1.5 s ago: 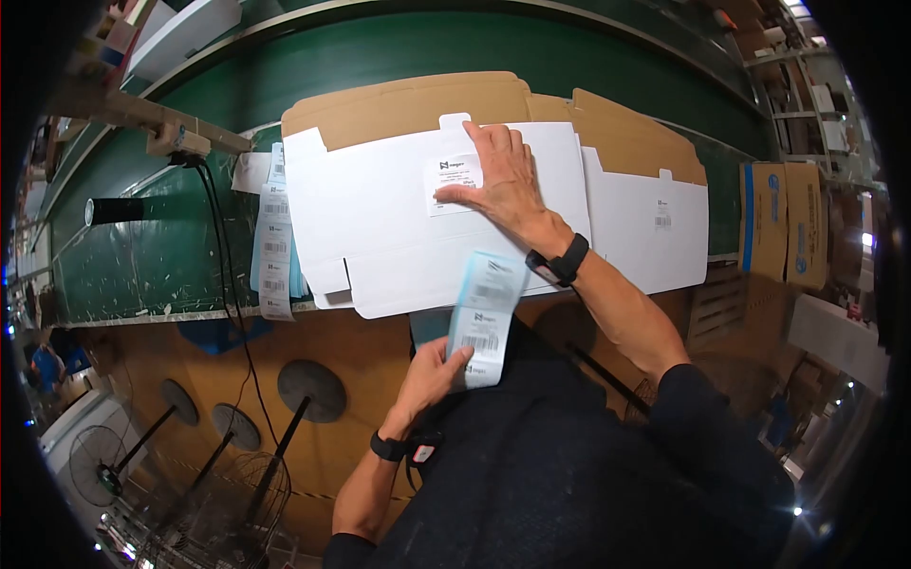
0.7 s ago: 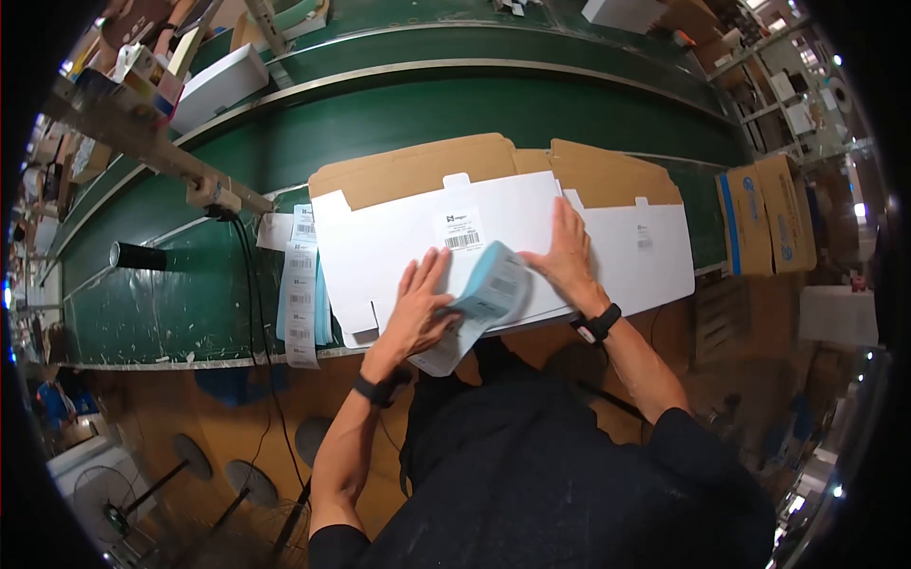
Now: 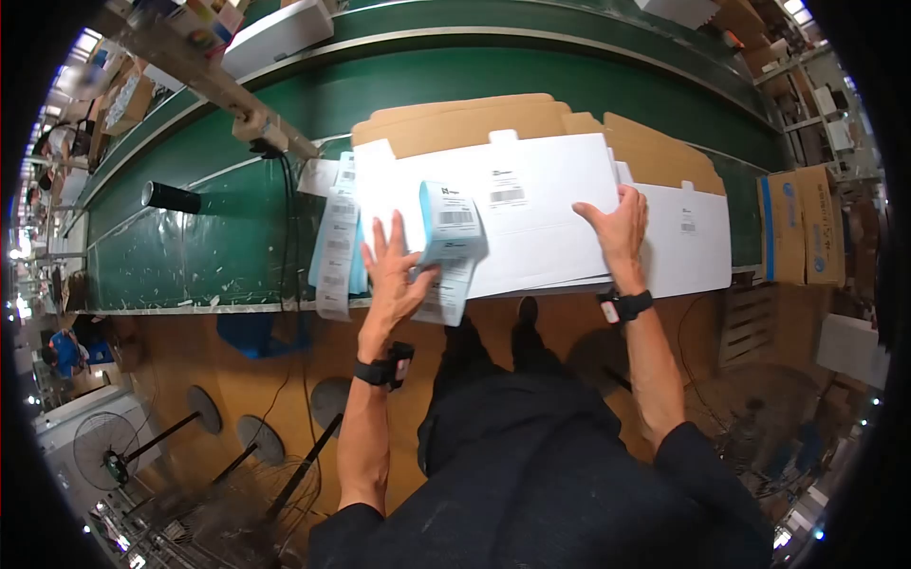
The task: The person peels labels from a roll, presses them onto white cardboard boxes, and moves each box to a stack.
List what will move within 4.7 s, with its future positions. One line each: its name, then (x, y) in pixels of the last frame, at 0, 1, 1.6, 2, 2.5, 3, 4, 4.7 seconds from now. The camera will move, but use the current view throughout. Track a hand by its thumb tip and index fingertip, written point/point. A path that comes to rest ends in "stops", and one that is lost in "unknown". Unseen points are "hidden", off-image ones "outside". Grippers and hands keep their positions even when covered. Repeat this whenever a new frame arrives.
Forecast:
blue-backed label strip: (450, 249) (584, 293) (513, 281) (515, 276) (516, 262) (559, 288) (483, 288) (486, 279)
flat white cardboard box: (484, 206) (674, 223) (674, 223) (674, 223) (674, 223) (674, 223) (674, 223) hidden
flat white cardboard box: hidden (495, 202) (495, 202) (495, 202) (495, 202) (495, 202) (490, 195) (641, 220)
white barcode label: hidden (582, 271) (516, 271) (516, 219) (509, 190) (508, 191) (507, 194) (654, 216)
left hand: (436, 274)/(435, 258) (573, 333)/(581, 316) (495, 265)/(504, 269) (514, 300)/(513, 291) (512, 273)/(519, 280) (509, 285)/(516, 275) (449, 298)/(447, 290) (483, 319)/(485, 302)
right hand: (582, 205)/(622, 189) (658, 243)/(644, 205) (520, 253)/(522, 247) (521, 201)/(528, 197) (508, 176)/(517, 168) (511, 196)/(527, 145) (573, 226)/(621, 203) (723, 242)/(728, 239)

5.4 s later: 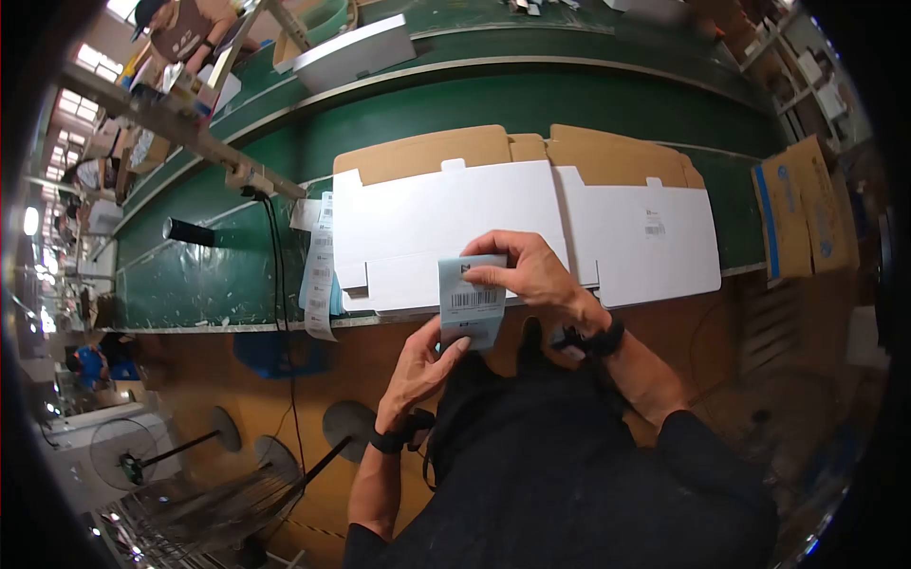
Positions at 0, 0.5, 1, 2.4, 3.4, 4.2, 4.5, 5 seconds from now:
blue-backed label strip: (471, 302) (427, 296) (452, 277) (422, 266) (457, 312) (437, 297) (449, 290) (452, 279)
flat white cardboard box: (448, 223) (448, 223) (448, 223) (440, 225) (636, 232) (636, 221) stops
white barcode label: (473, 286) (438, 269) (451, 210) (451, 208) (662, 226) stops
white barcode label: hidden hidden hidden hidden (457, 275) (442, 274) (449, 243) (446, 210)
left hand: (461, 334)/(468, 319) (428, 293)/(435, 294) (447, 285)/(460, 291) (407, 269)/(408, 257) (452, 337)/(458, 323) (431, 281)/(441, 283) (447, 318)/(452, 312) (445, 304)/(456, 306)
right hand: (470, 280)/(462, 257) (428, 251)/(429, 242) (443, 197)/(447, 177) (519, 232)/(569, 202) (713, 233)/(721, 231) (438, 260)/(438, 250) (443, 225)/(445, 207) (437, 195)/(446, 185)

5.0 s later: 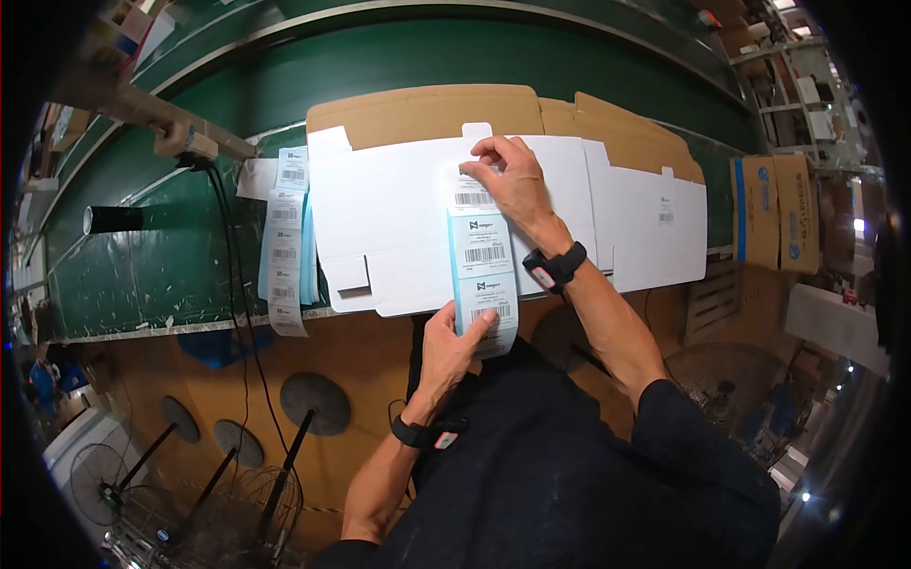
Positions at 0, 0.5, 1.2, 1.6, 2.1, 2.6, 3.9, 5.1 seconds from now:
blue-backed label strip: (483, 275) (481, 288) (519, 288) (471, 273) (403, 271) (474, 299) (480, 312) (499, 313)
flat white cardboard box: (447, 202) (447, 202) (447, 202) (445, 194) (448, 194) (562, 200) (652, 205) (652, 205)
white barcode label: (473, 186) (468, 187) (472, 187) (471, 187) (470, 188) (571, 195) (671, 207) (671, 207)
white barcode label: hidden hidden hidden hidden hidden (487, 271) (483, 259) (476, 188)
left hand: (481, 308)/(485, 305) (489, 323)/(491, 321) (460, 313)/(470, 308) (440, 296)/(440, 280) (379, 295)/(383, 268) (446, 335)/(460, 310) (473, 293)/(475, 292) (481, 361)/(485, 352)
right hand: (466, 168)/(477, 156) (462, 170)/(477, 142) (478, 210)/(511, 132) (535, 219)/(596, 171) (546, 213)/(589, 196) (658, 213)/(671, 206) (501, 247)/(499, 234) (462, 199)/(495, 138)

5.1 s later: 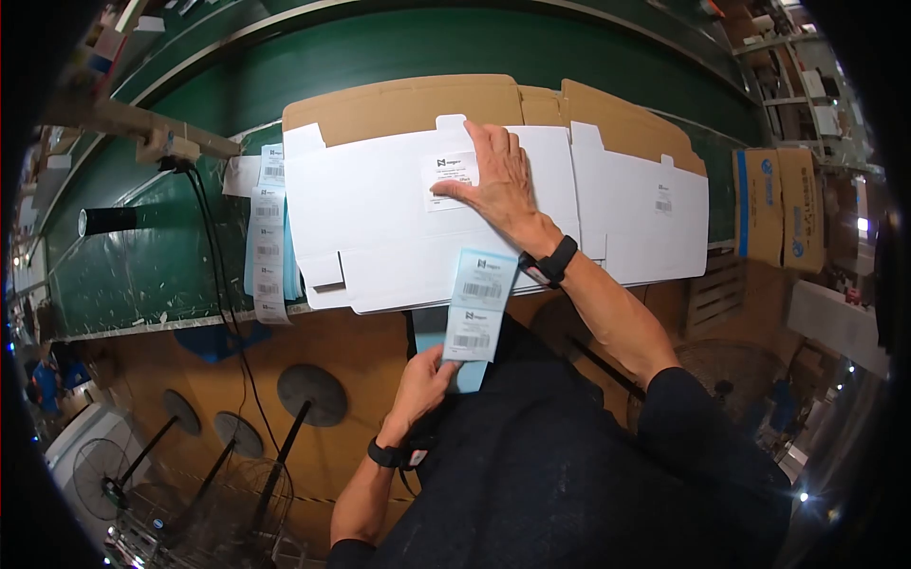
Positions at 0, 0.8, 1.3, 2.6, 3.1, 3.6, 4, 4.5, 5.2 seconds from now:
blue-backed label strip: (477, 310) (449, 294) (399, 319) (507, 346) (324, 385) (326, 352) (375, 358) (429, 371) (455, 288)
flat white cardboard box: (430, 199) (430, 199) (433, 187) (645, 197) stops
white barcode label: (450, 182) (453, 177) (451, 183) (670, 193) stops
white barcode label: hidden hidden hidden hidden hidden hidden hidden (429, 361) (448, 224)
left hand: (458, 360)/(462, 350) (453, 258)/(480, 258) (378, 311)/(395, 306) (476, 343)/(490, 312) (272, 344)/(295, 320) (295, 316)/(318, 307) (302, 291)/(315, 265) (413, 354)/(424, 339) (453, 286)/(454, 284)
right hand: (433, 193)/(469, 129) (492, 228)/(540, 144) (539, 193)/(588, 183) (569, 385)/(522, 327) (431, 438)/(420, 409) (399, 398)/(384, 375) (418, 388)/(399, 341) (459, 342)/(458, 296) (450, 207)/(458, 195)

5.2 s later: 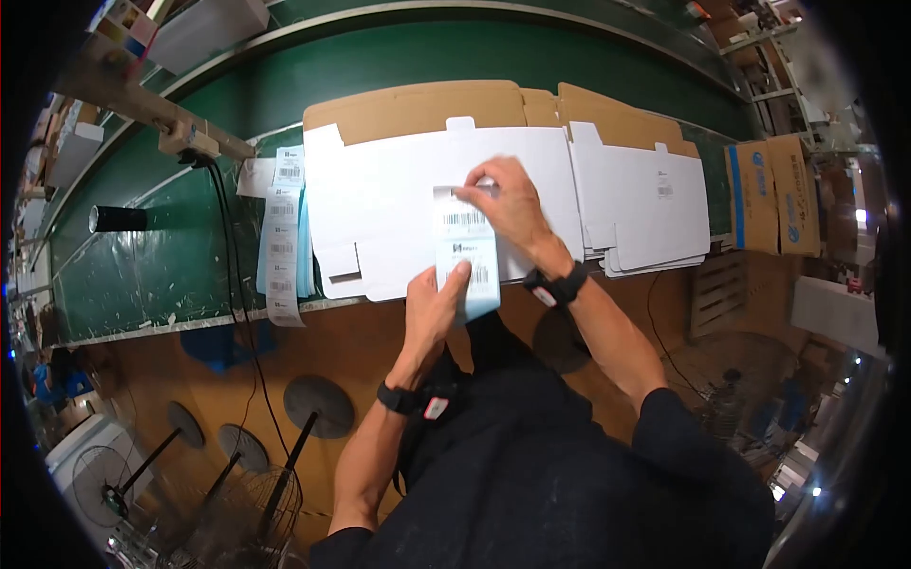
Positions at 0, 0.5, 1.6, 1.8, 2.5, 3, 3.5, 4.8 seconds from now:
blue-backed label strip: (468, 270) (473, 248) (471, 299) (455, 299) (416, 308) (404, 281) (408, 298) (472, 281)
flat white cardboard box: (438, 195) (438, 195) (438, 195) (438, 195) (437, 189) (437, 180) (604, 208) (642, 196)
white barcode label: (461, 211) (461, 180) (463, 179) (463, 179) (461, 184) (461, 184) (620, 205) (667, 199)
left hand: (467, 267)/(467, 269) (470, 227)/(473, 236) (448, 285)/(469, 278) (450, 274)/(469, 269) (392, 304)/(408, 298) (381, 279)/(378, 269) (392, 300)/(385, 294) (467, 295)/(460, 264)
right hand: (462, 194)/(470, 183) (455, 164)/(469, 161) (474, 209)/(511, 138) (498, 221)/(552, 155) (519, 193)/(569, 174) (547, 185)/(579, 178) (686, 209)/(696, 204) (482, 291)/(482, 277)

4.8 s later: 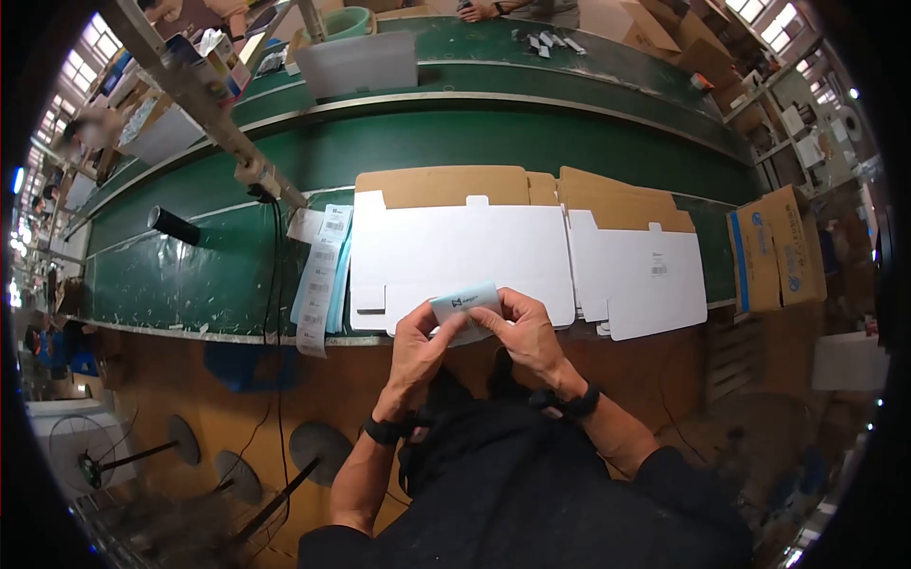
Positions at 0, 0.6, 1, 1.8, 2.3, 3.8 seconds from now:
blue-backed label strip: (465, 309) (475, 321) (480, 293) (472, 297) (472, 324) (399, 297)
white barcode label: (465, 306) (480, 314) (482, 259) (473, 245) (474, 242) (458, 246)
left hand: (460, 317)/(459, 297) (466, 301)/(466, 312) (470, 265)/(465, 297) (467, 282)/(454, 313) (477, 308)/(464, 305) (400, 268)/(401, 250)
right hand: (472, 315)/(474, 309) (483, 292)/(482, 286) (479, 241)/(488, 237) (468, 237)/(486, 213) (475, 230)/(502, 190) (528, 248)/(563, 245)

